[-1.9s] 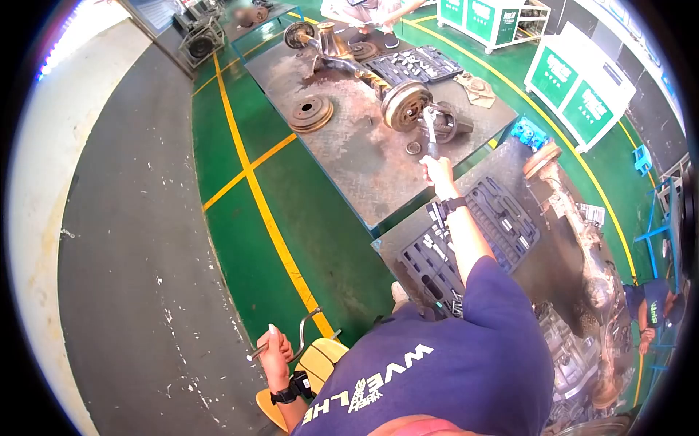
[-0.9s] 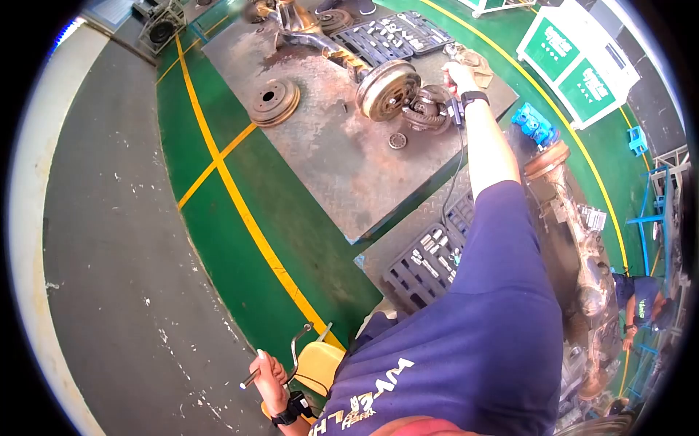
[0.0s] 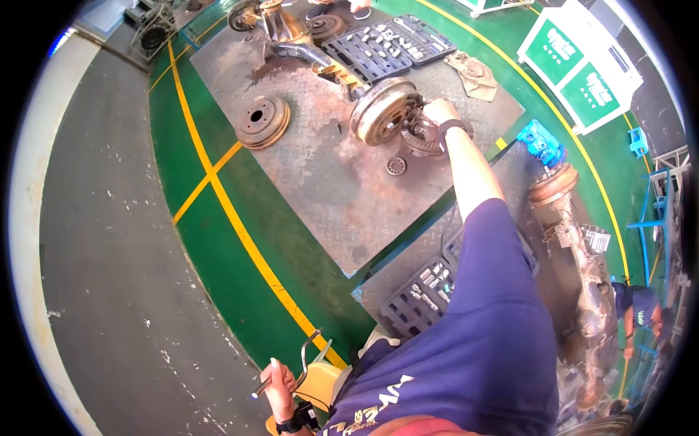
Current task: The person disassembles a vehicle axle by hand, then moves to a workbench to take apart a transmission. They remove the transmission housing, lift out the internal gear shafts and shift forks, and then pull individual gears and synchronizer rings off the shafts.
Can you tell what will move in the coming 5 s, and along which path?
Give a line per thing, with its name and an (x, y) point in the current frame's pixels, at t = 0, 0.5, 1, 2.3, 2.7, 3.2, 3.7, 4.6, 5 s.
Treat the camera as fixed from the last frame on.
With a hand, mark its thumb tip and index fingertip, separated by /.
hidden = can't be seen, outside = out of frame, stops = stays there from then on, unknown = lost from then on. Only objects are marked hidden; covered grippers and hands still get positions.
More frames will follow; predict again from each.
chrome speed handle crank wrench: (303, 364) (307, 369) (307, 374) outside outside outside outside outside outside
left hand: (272, 360)/(279, 378) (276, 365)/(284, 384) (277, 372)/(285, 390) outside outside outside outside outside outside
right hand: (429, 109)/(432, 109) (427, 107)/(430, 122) (429, 109)/(442, 118) (362, 405)/(367, 386) outside outside outside outside (563, 417)/(551, 423)

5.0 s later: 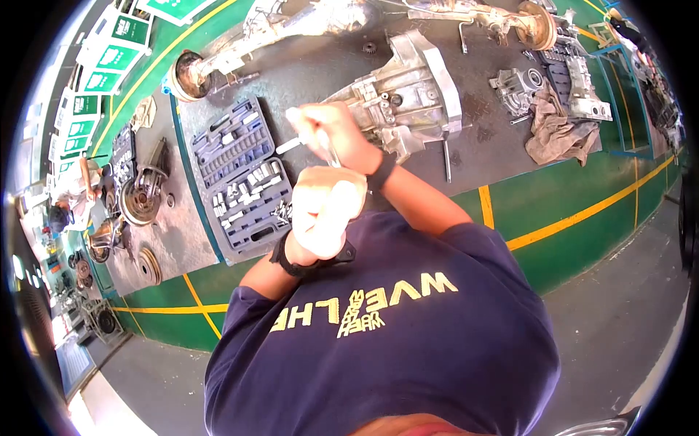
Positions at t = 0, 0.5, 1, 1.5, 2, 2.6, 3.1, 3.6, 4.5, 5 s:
chrome speed handle crank wrench: (325, 144) (342, 178) (307, 235) (318, 221) (318, 224) (303, 222) (279, 177) (303, 193) (294, 207) (287, 222)
left hand: (347, 189)/(338, 219) (386, 205)/(355, 207) (270, 293)/(260, 294) (297, 273)/(281, 274) (290, 276)/(276, 273) (260, 250)/(249, 254) (275, 240)/(270, 254) (275, 238)/(281, 250) (226, 224)/(247, 251) (208, 209)/(229, 236)
right hand: (296, 118)/(314, 139) (287, 163)/(308, 159) (308, 240)/(336, 224) (322, 227)/(347, 214) (318, 232)/(344, 218) (305, 232)/(326, 225) (259, 153)/(279, 157) (262, 232)/(253, 224) (293, 202)/(308, 198) (295, 238)/(312, 220)

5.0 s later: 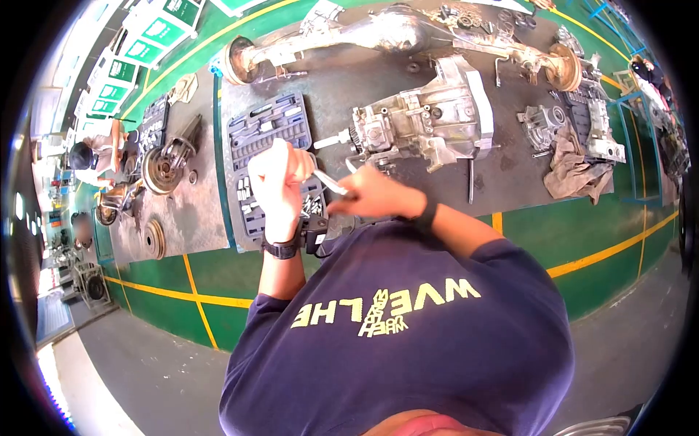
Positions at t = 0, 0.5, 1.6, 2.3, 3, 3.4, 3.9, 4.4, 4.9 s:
chrome speed handle crank wrench: (336, 186) (321, 93) (319, 119) (305, 80) (289, 120) (264, 143) (266, 144) (306, 130) (277, 112)
left hand: (276, 144)/(283, 181) (256, 64)/(273, 106) (236, 93)/(257, 129) (312, 85)/(294, 45) (231, 237)/(241, 232) (233, 220)/(245, 217) (243, 220)/(254, 217) (245, 224)/(255, 222) (260, 200)/(271, 200)
right hand: (334, 212)/(352, 199) (325, 78)/(338, 94) (336, 106)/(340, 129) (314, 82)/(312, 58) (286, 63)/(302, 86) (249, 120)/(261, 127) (264, 114)/(275, 128) (275, 65)/(287, 80) (279, 85)/(290, 82)

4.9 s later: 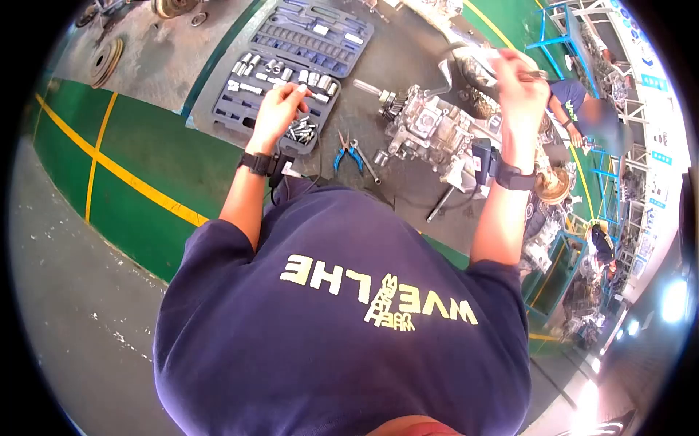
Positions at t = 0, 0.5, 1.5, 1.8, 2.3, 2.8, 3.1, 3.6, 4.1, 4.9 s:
chrome speed handle crank wrench: (457, 54) (479, 115) (490, 152) (490, 198) (478, 194) (467, 188) (488, 161) (490, 184) (509, 165) (479, 185)
left hand: (304, 89)/(309, 97) (362, 99)/(362, 108) (409, 121)/(407, 103) (417, 109)/(415, 87) (409, 109)/(403, 96) (400, 150)/(395, 144) (362, 122)/(361, 121) (324, 103)/(326, 106) (316, 102)/(322, 106) (309, 103)/(316, 107)
right hand: (493, 52)/(497, 58) (508, 48)/(509, 66) (571, 125)/(545, 138) (565, 208)/(538, 226) (531, 196)/(510, 213) (536, 181)/(548, 194) (526, 172)/(517, 179) (544, 179)/(530, 177) (570, 193)/(551, 185) (546, 227)/(521, 229)

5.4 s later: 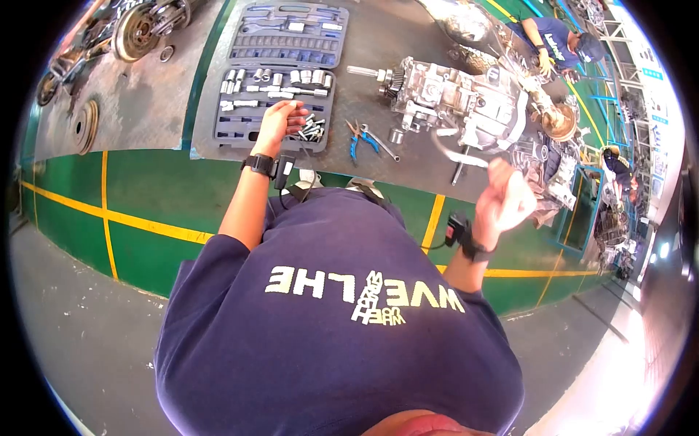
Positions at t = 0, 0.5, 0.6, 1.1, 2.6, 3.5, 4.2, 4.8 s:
chrome speed handle crank wrench: (451, 154) (497, 136) (499, 168) (528, 110) (484, 139) (529, 147) (527, 129) (516, 158)
left hand: (293, 102)/(301, 103) (294, 95)/(302, 102) (288, 95)/(296, 98) (293, 90)/(302, 94) (457, 118)/(465, 89) (451, 84)/(451, 80) (413, 72)/(417, 70) (417, 100)/(414, 97)
right hand: (528, 174)/(511, 191) (540, 128)/(538, 125) (564, 155)/(553, 148) (561, 131)/(551, 132) (567, 142)/(541, 151) (547, 149)/(546, 173) (542, 118)/(544, 136) (551, 144)/(546, 166)

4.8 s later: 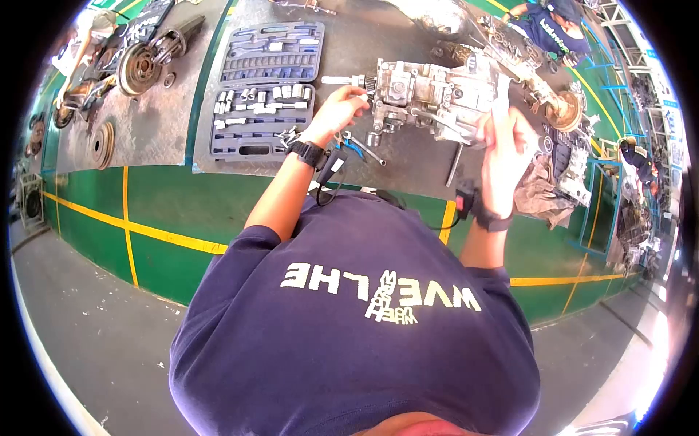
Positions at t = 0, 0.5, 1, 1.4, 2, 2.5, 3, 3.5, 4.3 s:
chrome speed handle crank wrench: (459, 133) (487, 171) (500, 190) (512, 190) (526, 185) (474, 136) (431, 103) (434, 112) (412, 124)
left hand: (365, 97)/(368, 94) (414, 119)/(412, 107) (414, 114)/(407, 108) (422, 112)/(402, 112) (404, 103)/(386, 106) (367, 109)/(368, 108) (387, 71)/(392, 64) (386, 68)/(387, 57) (378, 129)/(383, 117)
right hand: (501, 108)/(501, 136) (573, 186)/(545, 209) (561, 206)/(537, 224) (557, 200)/(537, 217) (558, 201)/(540, 215) (470, 162)/(462, 176) (410, 113)/(417, 128) (432, 113)/(423, 121) (421, 140)/(401, 148)

